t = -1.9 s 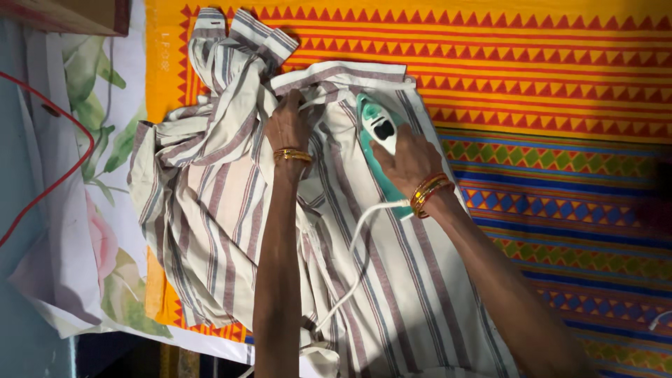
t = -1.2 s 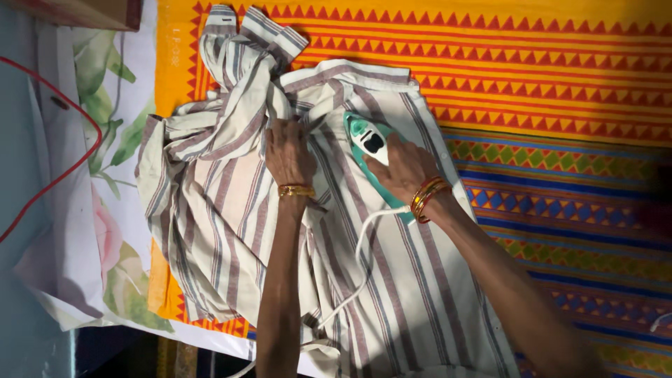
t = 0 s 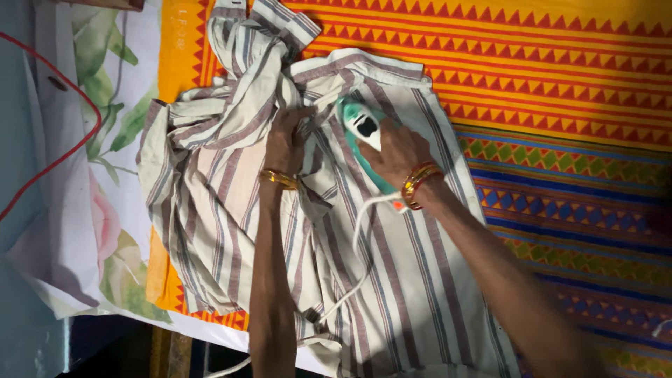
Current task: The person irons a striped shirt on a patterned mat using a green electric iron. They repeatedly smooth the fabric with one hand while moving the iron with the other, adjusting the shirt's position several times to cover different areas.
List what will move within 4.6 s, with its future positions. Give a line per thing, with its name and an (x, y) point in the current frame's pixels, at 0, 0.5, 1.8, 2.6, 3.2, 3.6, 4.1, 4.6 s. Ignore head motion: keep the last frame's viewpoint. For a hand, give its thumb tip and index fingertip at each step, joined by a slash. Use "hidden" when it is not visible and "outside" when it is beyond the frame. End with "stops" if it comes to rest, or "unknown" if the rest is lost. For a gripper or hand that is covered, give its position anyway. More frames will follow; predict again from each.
green and white electric iron: (372, 147) (373, 179) (357, 156) (377, 140) (375, 144) (351, 150) (368, 180) (394, 139)
cream striped shirt: (318, 208) (317, 201) (332, 194) (312, 183) (320, 180) stops
left hand: (298, 133)/(308, 110) (312, 153)/(314, 118) (320, 154)/(310, 127) (311, 166)/(303, 129) (337, 160)/(325, 132) (340, 160)/(306, 122) (318, 187)/(305, 151) (349, 206)/(354, 179)
right hand: (361, 145)/(384, 138) (368, 177)/(389, 164) (346, 150)/(368, 142) (369, 121)/(397, 122) (368, 127)/(391, 134) (343, 138)/(367, 131) (363, 175)/(382, 161) (386, 121)/(411, 124)

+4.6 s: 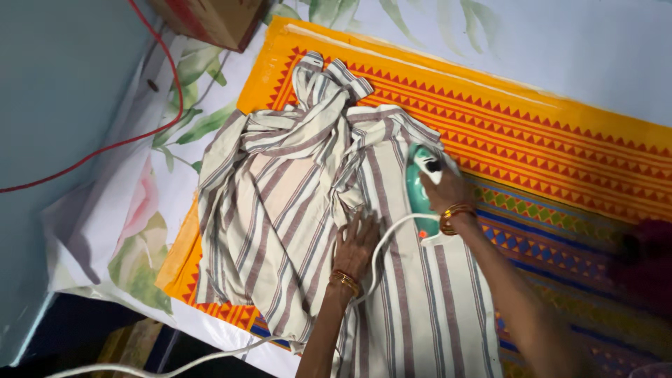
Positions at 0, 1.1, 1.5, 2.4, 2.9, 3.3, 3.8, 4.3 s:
green and white electric iron: (425, 190) (469, 284) (537, 237) (554, 243) stops
left hand: (366, 245)/(378, 221) (390, 292)/(382, 249) (379, 279)/(383, 254) (383, 269)/(389, 257) (404, 277)/(404, 268) (375, 257)/(380, 251) (277, 215)/(260, 203) (254, 212)/(252, 207)
right hand: (420, 176)/(438, 185) (466, 279)/(470, 272) (535, 259)/(547, 236) (544, 257)/(553, 247) (470, 297)/(461, 273) (443, 296)/(444, 295) (406, 237)/(411, 241) (413, 174)/(415, 173)

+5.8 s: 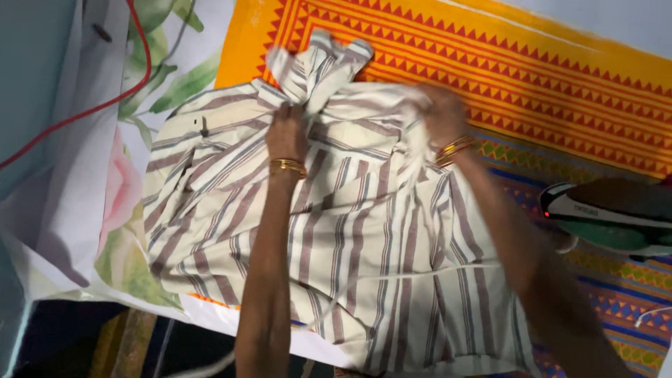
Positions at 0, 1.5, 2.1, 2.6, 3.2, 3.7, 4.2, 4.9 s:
green and white electric iron: (611, 215) (611, 215) (611, 215) (611, 215) (593, 258) (537, 224) (368, 283) (377, 241)
cream striped shirt: (336, 215) (348, 182) (328, 210) (342, 254) (328, 224) (321, 229) (321, 229) (322, 209)
left hand: (302, 127)/(297, 112) (329, 172)/(335, 162) (382, 321)/(383, 314) (374, 339)/(384, 321) (454, 350)/(460, 331) outside/(476, 369) (336, 210)/(334, 210) (410, 132)/(422, 123)
right hand: (409, 106)/(417, 93) (458, 224)/(456, 216) (501, 321)/(510, 321) (532, 336)/(537, 334) (578, 261)/(578, 255) (546, 223)/(562, 209) (366, 252)/(381, 252) (366, 236)/(390, 234)

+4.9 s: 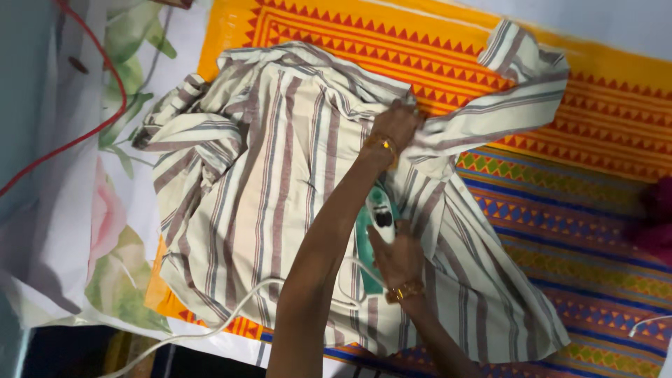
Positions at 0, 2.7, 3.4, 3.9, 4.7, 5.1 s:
green and white electric iron: (378, 233) (400, 157) (390, 157) (372, 118) (340, 114) (334, 124)
left hand: (409, 127)/(421, 118) (381, 77)/(377, 65) (336, 79)/(331, 52) unknown
right hand: (368, 229)/(392, 227) (390, 159)/(416, 160) (381, 156)/(408, 147) (365, 110)/(389, 113) (332, 101)/(356, 93) (326, 111)/(349, 100)

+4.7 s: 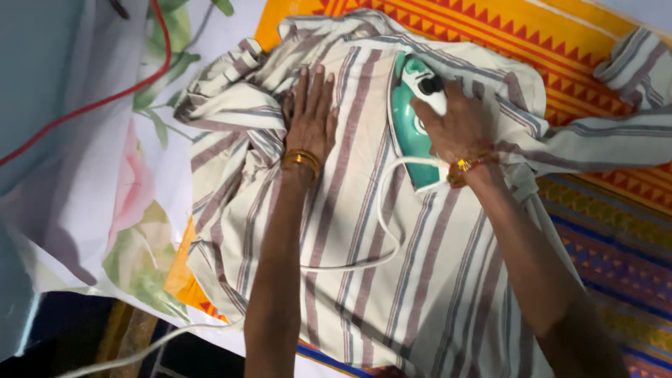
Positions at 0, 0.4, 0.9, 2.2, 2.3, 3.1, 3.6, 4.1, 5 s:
green and white electric iron: (420, 118) (410, 128) (417, 154) (390, 174) (386, 150) (375, 165) (394, 129) (418, 156) (360, 124)
cream striped shirt: (373, 200) (373, 200) (373, 200) (373, 200) (373, 200) (373, 200) (373, 200) (373, 200) (338, 185)
left hand: (333, 110)/(330, 73) (329, 111)/(327, 76) (335, 107)/(334, 74) (332, 184)/(316, 155) (330, 182)/(314, 152) (324, 171)/(307, 141) (321, 168)/(305, 138) (318, 146)/(307, 123) (257, 58)/(252, 31)
right hand: (414, 102)/(436, 95) (403, 112)/(425, 101) (409, 144)/(432, 136) (380, 161)/(405, 160) (377, 138)/(403, 132) (367, 151)/(391, 145) (387, 109)/(409, 110) (412, 142)/(439, 130) (355, 116)/(387, 89)

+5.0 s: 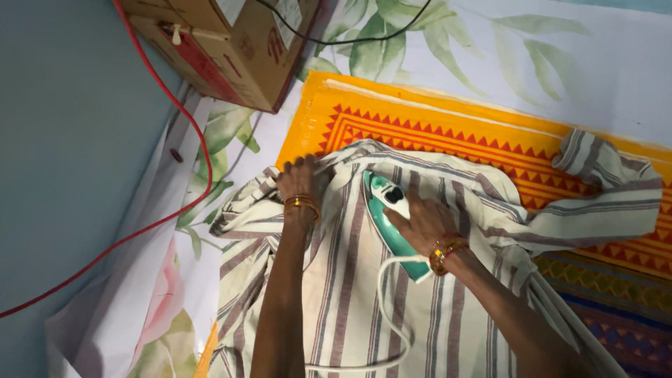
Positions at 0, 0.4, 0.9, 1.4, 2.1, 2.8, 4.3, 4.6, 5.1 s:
green and white electric iron: (395, 220) (405, 233) (388, 235) (403, 265) (365, 221) (407, 306) (450, 359) (454, 359) (442, 342)
cream striped shirt: (378, 278) (386, 283) (404, 288) stops
left hand: (308, 176)/(306, 158) (309, 181)/(312, 160) (349, 251)/(332, 225) (350, 259)/(335, 233) (339, 271)/(327, 246) (343, 285)/(333, 253) (409, 350)/(388, 319) (408, 355)/(383, 325) (404, 366)/(381, 335)
right hand: (389, 214)/(414, 192) (396, 223)/(418, 213) (378, 227)/(399, 218) (397, 260)/(415, 249) (356, 210)/(375, 202) (401, 300)/(411, 281) (444, 354)/(467, 344) (445, 353)/(468, 338) (433, 338)/(452, 329)

